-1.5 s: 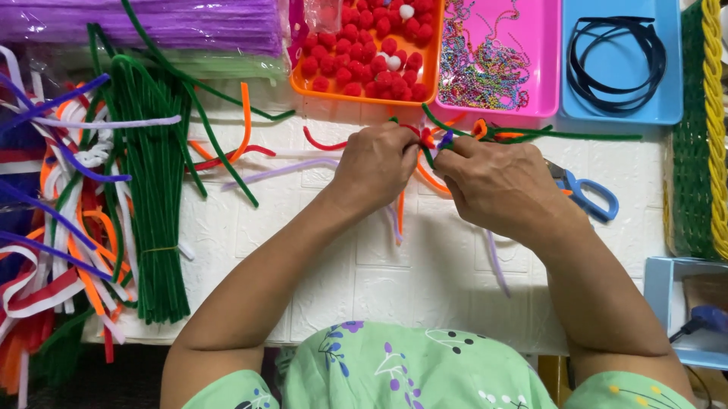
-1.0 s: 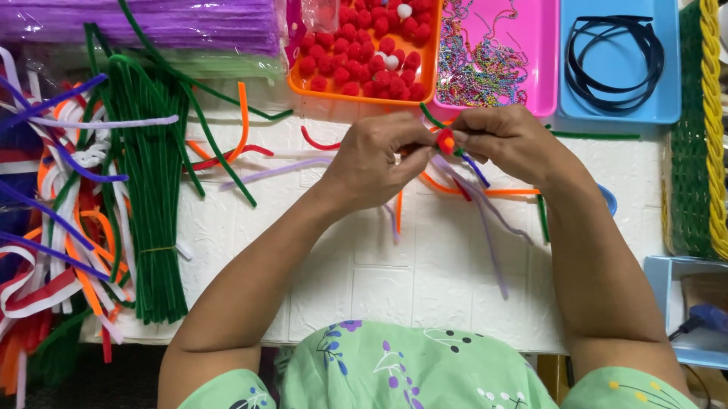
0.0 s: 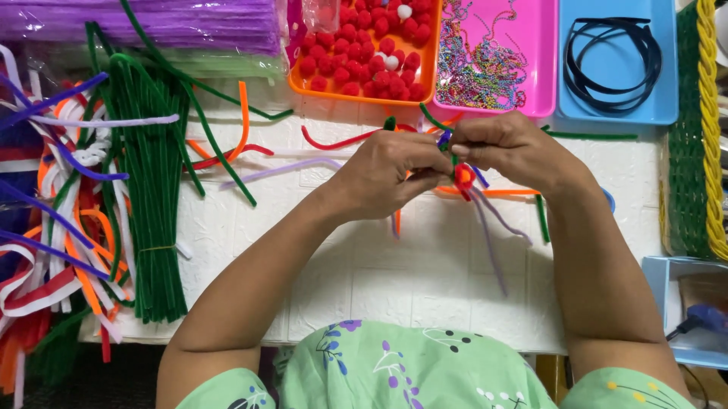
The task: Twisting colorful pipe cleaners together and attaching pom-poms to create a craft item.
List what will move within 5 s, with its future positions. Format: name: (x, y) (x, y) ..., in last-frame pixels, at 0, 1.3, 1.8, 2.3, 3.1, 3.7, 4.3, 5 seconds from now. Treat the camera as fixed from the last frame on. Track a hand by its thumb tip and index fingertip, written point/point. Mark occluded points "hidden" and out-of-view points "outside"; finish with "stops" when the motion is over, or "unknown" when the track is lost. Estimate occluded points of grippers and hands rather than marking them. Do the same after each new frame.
red pipe cleaner flower with orange center: (463, 176) (421, 132) (467, 162) (434, 117) (418, 118) (440, 119) (449, 111) (441, 119)
small green pipe cleaner leaf: (390, 124) (390, 124) (390, 124) hidden hidden (390, 123) (432, 132) (439, 139)
left hand: (445, 174)/(452, 175) (402, 137)/(405, 134) (450, 160)/(451, 157) (420, 129)/(432, 114) (419, 132)/(416, 124) (384, 131)/(376, 114) (428, 139)/(432, 124) (427, 138)/(434, 131)
right hand: (456, 151)/(458, 167) (428, 163)/(437, 167) (463, 145)/(442, 149) (428, 145)/(429, 156) (423, 141)/(429, 157) (442, 130)/(435, 150) (448, 133)/(455, 154) (442, 149)/(450, 170)

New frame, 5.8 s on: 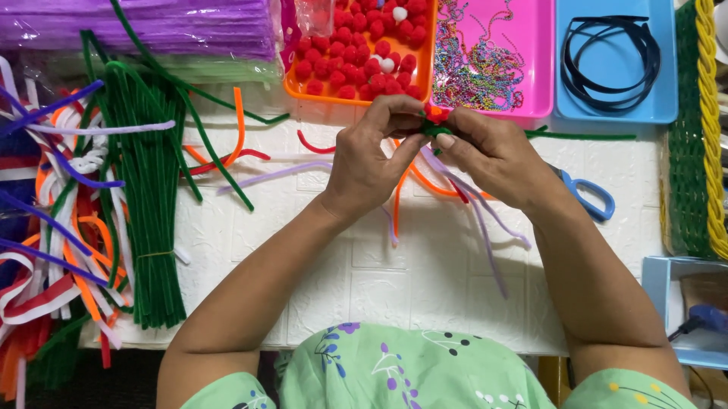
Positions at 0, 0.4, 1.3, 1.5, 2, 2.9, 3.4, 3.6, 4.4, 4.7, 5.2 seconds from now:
red pipe cleaner flower with orange center: (436, 114) (439, 117) (428, 107) (424, 106) (428, 108) (436, 112) (432, 119) (433, 119) (421, 113) (420, 116) (412, 121)
small green pipe cleaner leaf: (435, 132) (432, 132) (426, 122) (421, 119) (424, 144) (426, 117) (425, 126) stops
left hand: (426, 132)/(425, 104) (427, 140)/(427, 95) (409, 121)/(415, 107) (402, 113)/(409, 104) (415, 145)/(417, 147) (416, 125)/(419, 121) (414, 129)/(418, 127) (419, 131)/(415, 135) (425, 135)/(421, 115) (426, 135)/(421, 118) (432, 140)/(427, 129)
right hand: (440, 139)/(437, 149) (432, 135)/(431, 144) (438, 134)/(427, 142) (435, 137)/(438, 137) (440, 161)/(445, 170) (433, 144)/(434, 149) (435, 146)/(437, 153) (437, 141)/(430, 155) (427, 137)/(433, 149) (441, 136)/(445, 149) (430, 144)/(431, 158)

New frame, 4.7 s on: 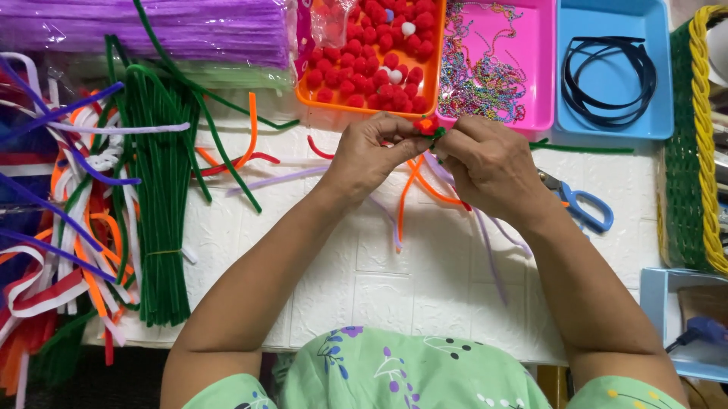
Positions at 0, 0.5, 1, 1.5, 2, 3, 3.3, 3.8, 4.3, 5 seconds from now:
small green pipe cleaner leaf: (438, 134) (433, 135) (435, 130) hidden hidden (429, 132) (430, 134) (429, 122) (432, 129) (409, 128)
left hand: (432, 144)/(427, 128) (437, 149)/(432, 139) (433, 153)/(436, 132) (429, 146)/(425, 134) (430, 145)/(438, 138) (434, 146)/(426, 136) (438, 151)/(437, 134) (425, 138)/(426, 125) (432, 142)/(428, 134) (432, 154)/(431, 143)
right hand: (445, 145)/(449, 158) (435, 153)/(436, 166) (434, 158)/(426, 170) (433, 156)/(425, 169) (435, 155)/(430, 169) (429, 150)/(422, 164) (432, 150)/(428, 166) (431, 146)/(430, 166) (427, 145)/(428, 169) (429, 153)/(428, 176)

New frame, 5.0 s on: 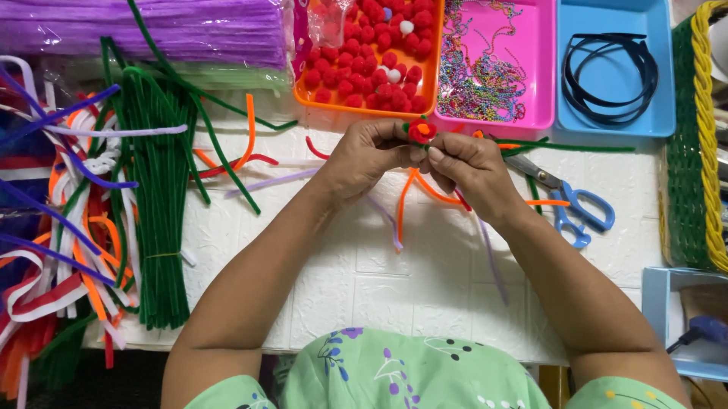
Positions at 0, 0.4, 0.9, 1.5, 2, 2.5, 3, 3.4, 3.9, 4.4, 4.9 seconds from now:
red pipe cleaner flower with orange center: (422, 131) (427, 130) (426, 123) (427, 122) (420, 126) (423, 118) (421, 112) (438, 135) (448, 139) (436, 138) (449, 137)
small green pipe cleaner leaf: (407, 128) (413, 122) (413, 128) (430, 133) (431, 116) (429, 119) (427, 122) (425, 124) (436, 135) (437, 123) hidden
left hand: (431, 154)/(431, 143) (433, 150)/(436, 133) (431, 138)/(430, 129) (436, 145)/(440, 131) (436, 141)/(426, 129) (431, 135)/(429, 124) (426, 133)/(417, 131) (431, 142)/(421, 142) (443, 153)/(427, 156) (429, 141)/(426, 140) (442, 146)/(439, 139)
right hand: (428, 154)/(428, 177) (431, 151)/(425, 172) (431, 146)/(428, 168) (439, 142)/(443, 163) (437, 148)/(432, 162) (435, 143)/(438, 159) (424, 153)/(420, 159) (466, 128)/(441, 120) (442, 147)/(443, 119) (435, 156)/(441, 105) (468, 127)/(453, 101)

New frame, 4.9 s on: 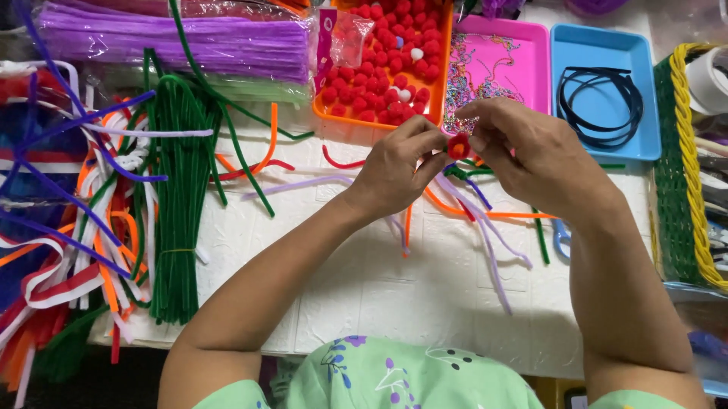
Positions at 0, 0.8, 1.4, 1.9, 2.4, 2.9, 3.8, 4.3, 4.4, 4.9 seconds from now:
red pipe cleaner flower with orange center: (458, 147) (452, 161) (453, 166) (453, 160) (455, 169) (458, 160) (448, 153) (442, 155) (440, 156) (440, 161)
left hand: (451, 156)/(449, 150) (438, 166)/(445, 162) (448, 165)/(449, 165) (441, 161)/(451, 162) (452, 172)/(456, 167) (450, 169)/(456, 160) (435, 157)/(449, 142) (434, 159)/(443, 148) stops
right hand: (477, 138)/(464, 114) (459, 158)/(475, 163) (465, 166)/(470, 174) (468, 160)/(463, 156) (466, 163)/(465, 159) (463, 162)/(465, 157) (455, 153)/(469, 155) (445, 154)/(463, 162) (448, 164)/(460, 163) (461, 172)/(465, 171)

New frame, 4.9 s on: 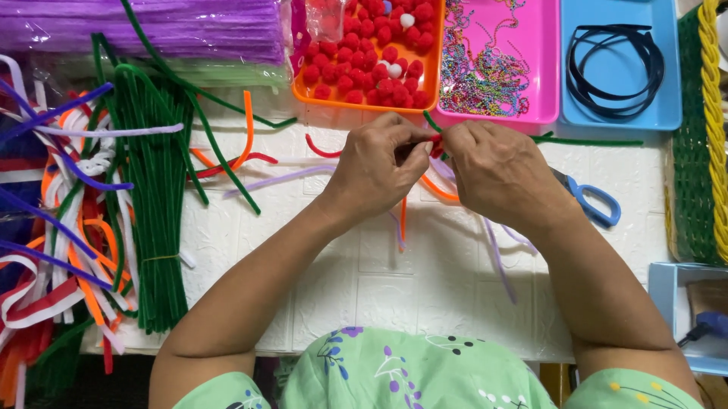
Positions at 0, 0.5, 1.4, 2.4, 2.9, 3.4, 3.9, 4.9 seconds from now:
red pipe cleaner flower with orange center: (437, 147) (442, 134) (434, 143) (438, 142) (437, 140) (444, 152) (444, 152) (398, 92)
left hand: (425, 146)/(433, 134) (428, 135)/(440, 119) (428, 147)/(435, 130) (428, 144)/(436, 139) (429, 143)/(438, 137) (440, 155)/(446, 146) (446, 155)/(449, 143) (410, 106)/(404, 101)
right hand: (460, 157)/(465, 155) (458, 138)/(458, 130) (449, 141)/(450, 141) (469, 143)/(469, 133) (462, 135)/(453, 133) (459, 139)/(459, 138) (462, 141)/(456, 154) (503, 106)/(497, 107)

